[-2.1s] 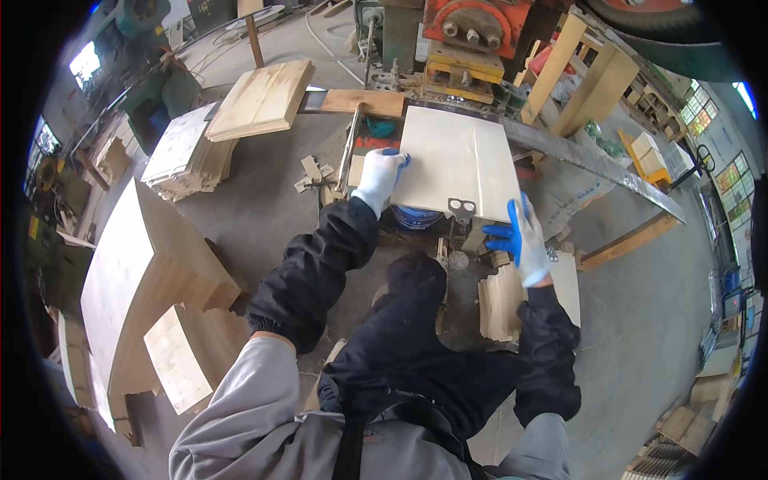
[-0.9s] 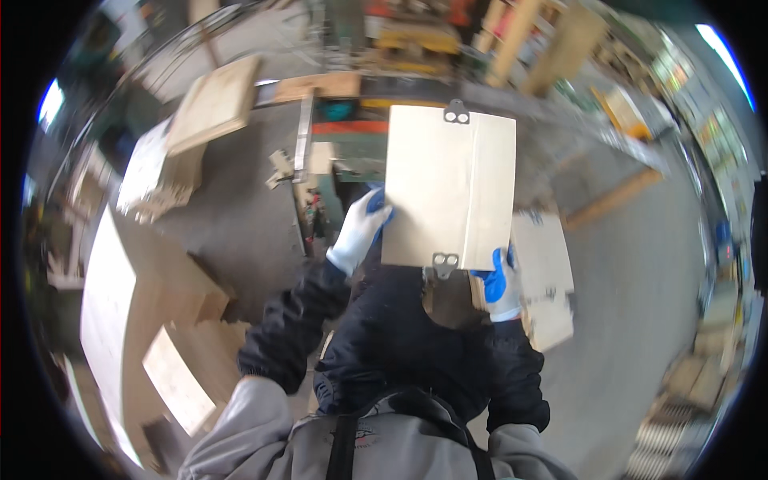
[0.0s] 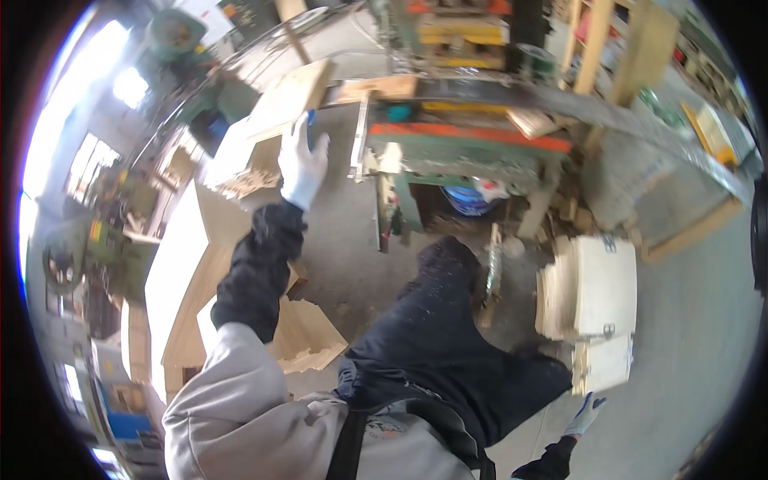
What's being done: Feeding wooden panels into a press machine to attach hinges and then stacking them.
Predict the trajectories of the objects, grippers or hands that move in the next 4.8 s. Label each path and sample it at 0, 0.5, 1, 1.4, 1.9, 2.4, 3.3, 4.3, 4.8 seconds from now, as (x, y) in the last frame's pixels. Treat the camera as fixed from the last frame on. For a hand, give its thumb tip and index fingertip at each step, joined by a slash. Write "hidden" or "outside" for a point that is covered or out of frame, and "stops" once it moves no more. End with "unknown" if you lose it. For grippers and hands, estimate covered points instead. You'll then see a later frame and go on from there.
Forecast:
plywood panel: (288, 98) (264, 106) (344, 148) (451, 134) (443, 122) (450, 135) (454, 136) (493, 224) (646, 386)
left hand: (326, 134)/(310, 111) (276, 134)/(273, 117) (284, 196)/(293, 184) (397, 163)/(416, 171) (391, 154)/(409, 158) (375, 163)/(392, 170) (412, 137)/(421, 144) (441, 222)/(449, 214) (456, 265)/(460, 263)
right hand: (593, 393)/(606, 396) (479, 248)/(495, 220) (399, 265)/(407, 241) (529, 181)/(521, 181) (517, 164)/(509, 168) (517, 178)/(517, 173) (518, 179)/(530, 163) (540, 293)/(533, 282) (603, 427)/(605, 419)

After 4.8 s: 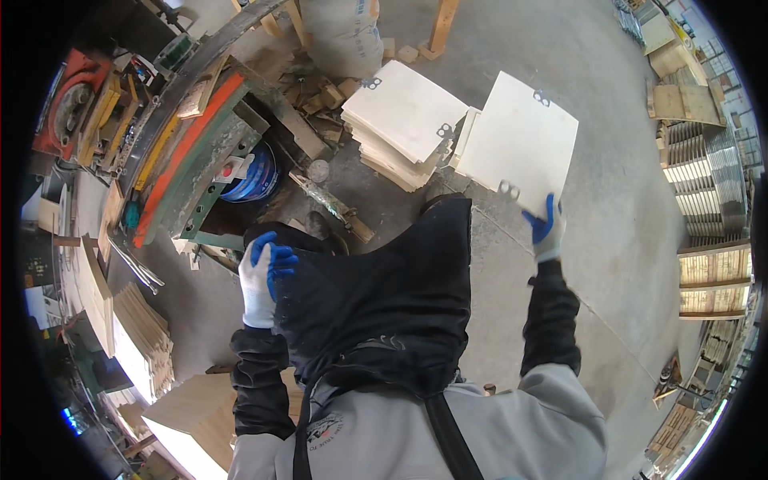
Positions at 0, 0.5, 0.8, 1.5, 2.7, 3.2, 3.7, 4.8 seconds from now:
plywood panel: (520, 144) (393, 214) stops
plywood panel: (95, 294) (95, 294) (99, 290) (115, 272) (170, 162) (219, 165) (187, 162) (222, 170)
left hand: (268, 242)/(275, 234) (114, 297)/(95, 301) (124, 286)/(105, 281) (98, 358)/(93, 344) (162, 231)/(170, 220) (175, 238)/(124, 237) (174, 217)/(186, 209) (195, 228)/(196, 218)
right hand: (556, 198)/(550, 190) (501, 183)/(512, 174) (431, 152)/(439, 127) (255, 296)/(244, 265) (204, 150)/(205, 160) (290, 113)/(285, 90) (238, 134)/(243, 97) (291, 160)/(286, 151)

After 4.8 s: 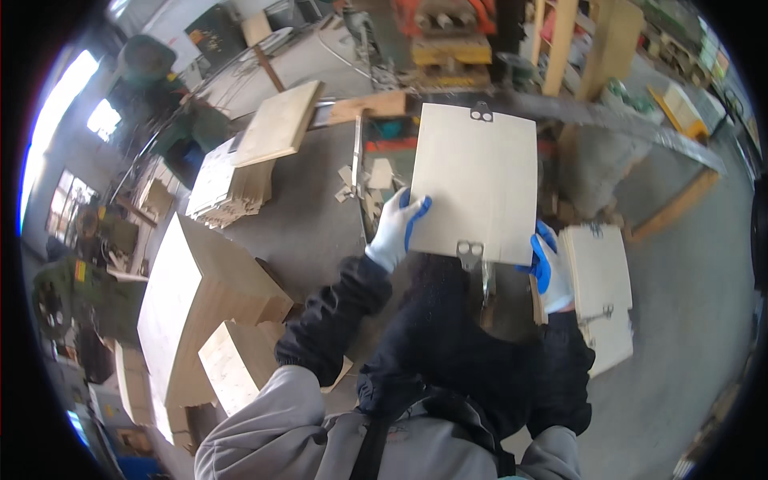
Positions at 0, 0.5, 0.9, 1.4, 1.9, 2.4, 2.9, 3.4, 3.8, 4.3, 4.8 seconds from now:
plywood panel: (475, 182) (626, 345) (605, 329) (605, 329) (605, 329) (605, 329) (605, 329) (605, 329) hidden hidden hidden
plywood panel: (277, 122) (277, 122) (277, 122) (258, 128) (223, 130) (465, 147) (441, 132) (438, 135) (461, 178) (448, 144) (435, 135)
left hand: (425, 198)/(428, 191) (484, 316)/(490, 299) (389, 226)/(382, 204) (279, 158)/(261, 131) (208, 143)/(211, 134) (405, 184)/(409, 175) (405, 165)/(410, 161) (394, 179)/(403, 183) (413, 201)/(388, 152) (415, 156)/(418, 160) (410, 140)/(411, 146)
right hand: (535, 233)/(528, 220) (615, 398)/(613, 390) (621, 370)/(627, 361) (529, 298)/(544, 276) (490, 305)/(493, 284) (503, 205)/(493, 198) (490, 161)/(481, 164) (492, 161)/(481, 161) (561, 198)/(560, 185) (517, 173)/(526, 153) (509, 150)/(509, 142)

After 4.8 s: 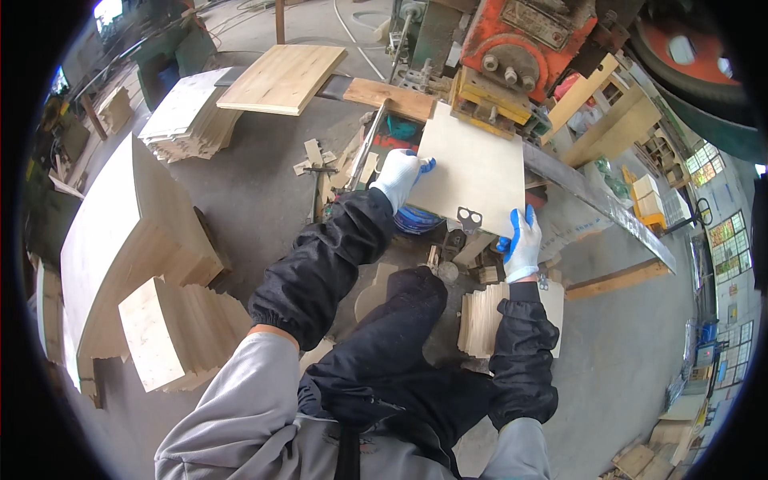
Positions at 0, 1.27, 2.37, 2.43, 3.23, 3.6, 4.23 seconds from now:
plywood panel: (470, 172) (541, 382) stops
plywood panel: (282, 78) (282, 78) (465, 191) (473, 182) (461, 163) (511, 218) (473, 184)
left hand: (430, 160)/(428, 165) (370, 186)/(368, 168) (390, 207)/(396, 203) (409, 201)/(413, 200) (410, 180)/(420, 182) (425, 207)/(422, 170) (438, 181)/(437, 190)
right hand: (519, 209)/(518, 201) (549, 429)/(562, 430) (495, 283)/(483, 263) (513, 265)/(499, 250) (504, 209)/(491, 205) (551, 285)/(554, 274) (531, 244)/(532, 229)

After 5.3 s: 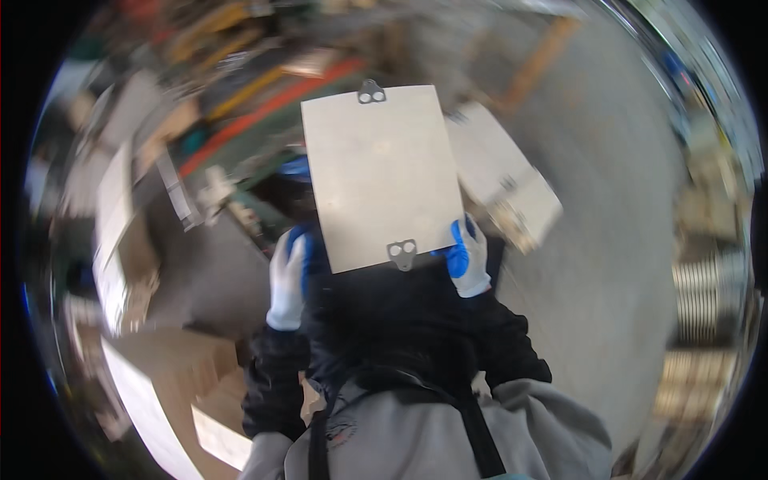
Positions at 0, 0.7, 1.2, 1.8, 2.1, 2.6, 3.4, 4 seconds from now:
plywood panel: (382, 176) (527, 233) stops
plywood panel: (115, 206) (115, 206) (124, 193) (94, 204) (284, 136) (267, 109) (332, 141) (274, 116)
left hand: (302, 235)/(311, 228) (243, 214)/(229, 197) (153, 201)/(139, 183) (75, 268)/(69, 258) (232, 211)/(239, 203) (244, 169)/(249, 162) (271, 200)/(225, 173) (255, 152)/(265, 150)
right hand: (460, 231)/(455, 222) (578, 264)/(582, 263) (470, 206)/(484, 181) (329, 277)/(319, 254) (365, 183)/(347, 177) (336, 112)/(326, 123) (452, 141)/(449, 119) (368, 121)/(369, 96)

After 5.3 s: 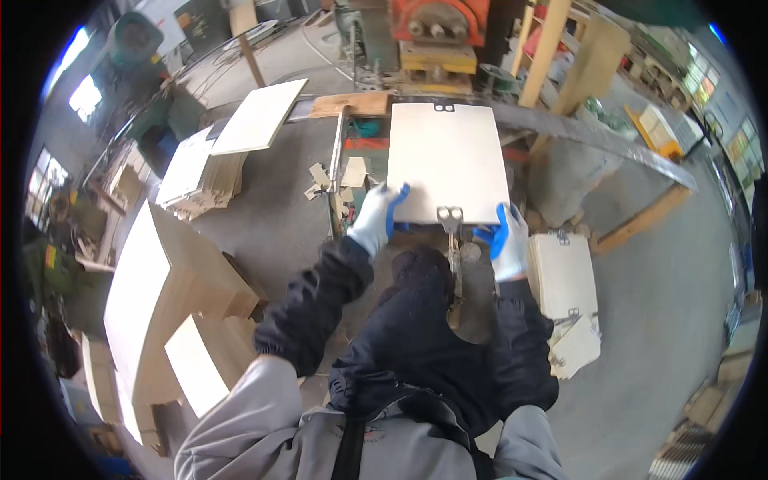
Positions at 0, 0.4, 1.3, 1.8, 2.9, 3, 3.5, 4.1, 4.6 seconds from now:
plywood panel: (446, 163) (591, 303) (534, 348) stops
plywood panel: (259, 116) (259, 116) (246, 119) (246, 107) (437, 136) (433, 138) (432, 140) (507, 212) (434, 139)
left hand: (407, 182)/(410, 183) (440, 288)/(444, 284) (260, 154)/(252, 132) (231, 140)/(231, 132) (384, 165)/(383, 145) (381, 166)/(381, 145) (384, 167)/(383, 149) (439, 235)/(448, 190) (387, 152)/(391, 149)
right hand: (504, 204)/(495, 198) (575, 372)/(575, 360) (491, 287)/(503, 268) (434, 300)/(436, 279) (483, 165)/(474, 166) (481, 167)/(472, 169) (480, 168)/(473, 165) (569, 177)/(574, 158) (495, 171)/(495, 161)

